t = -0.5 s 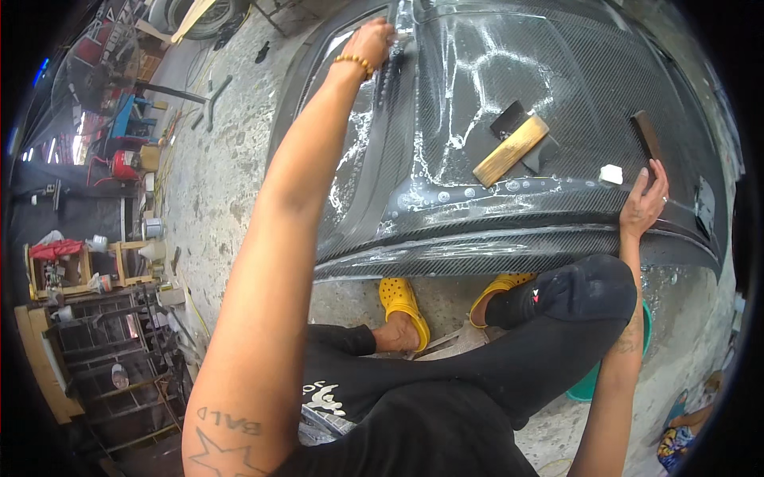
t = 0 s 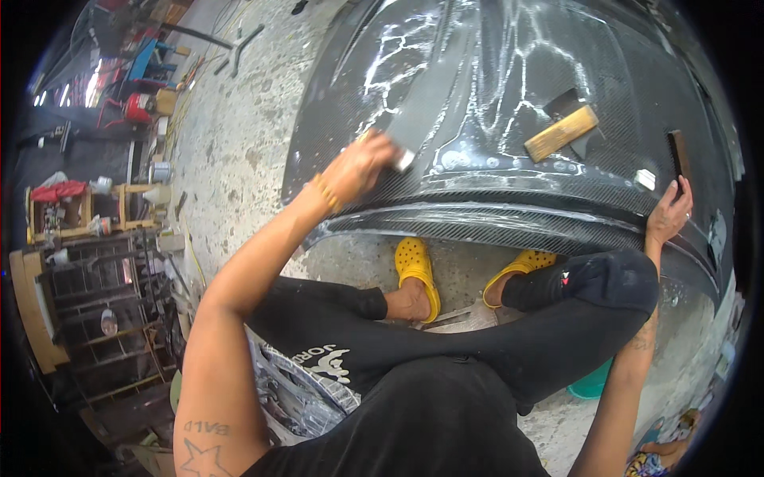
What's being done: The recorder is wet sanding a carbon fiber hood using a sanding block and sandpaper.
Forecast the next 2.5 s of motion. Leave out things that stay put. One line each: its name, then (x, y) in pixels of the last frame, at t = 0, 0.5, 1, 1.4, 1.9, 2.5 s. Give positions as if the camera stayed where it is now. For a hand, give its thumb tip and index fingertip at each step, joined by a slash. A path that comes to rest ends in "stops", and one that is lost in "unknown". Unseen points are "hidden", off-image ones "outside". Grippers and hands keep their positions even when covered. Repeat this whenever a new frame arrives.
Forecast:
small white sanding block with sandpaper: (403, 159) (344, 99) (428, 30) (282, 238) (379, 38) (363, 150)
left hand: (379, 163)/(398, 157) (331, 105)/(339, 95) (412, 30)/(424, 26) (269, 243)/(278, 239) (375, 44)/(382, 35) (343, 153)/(358, 148)

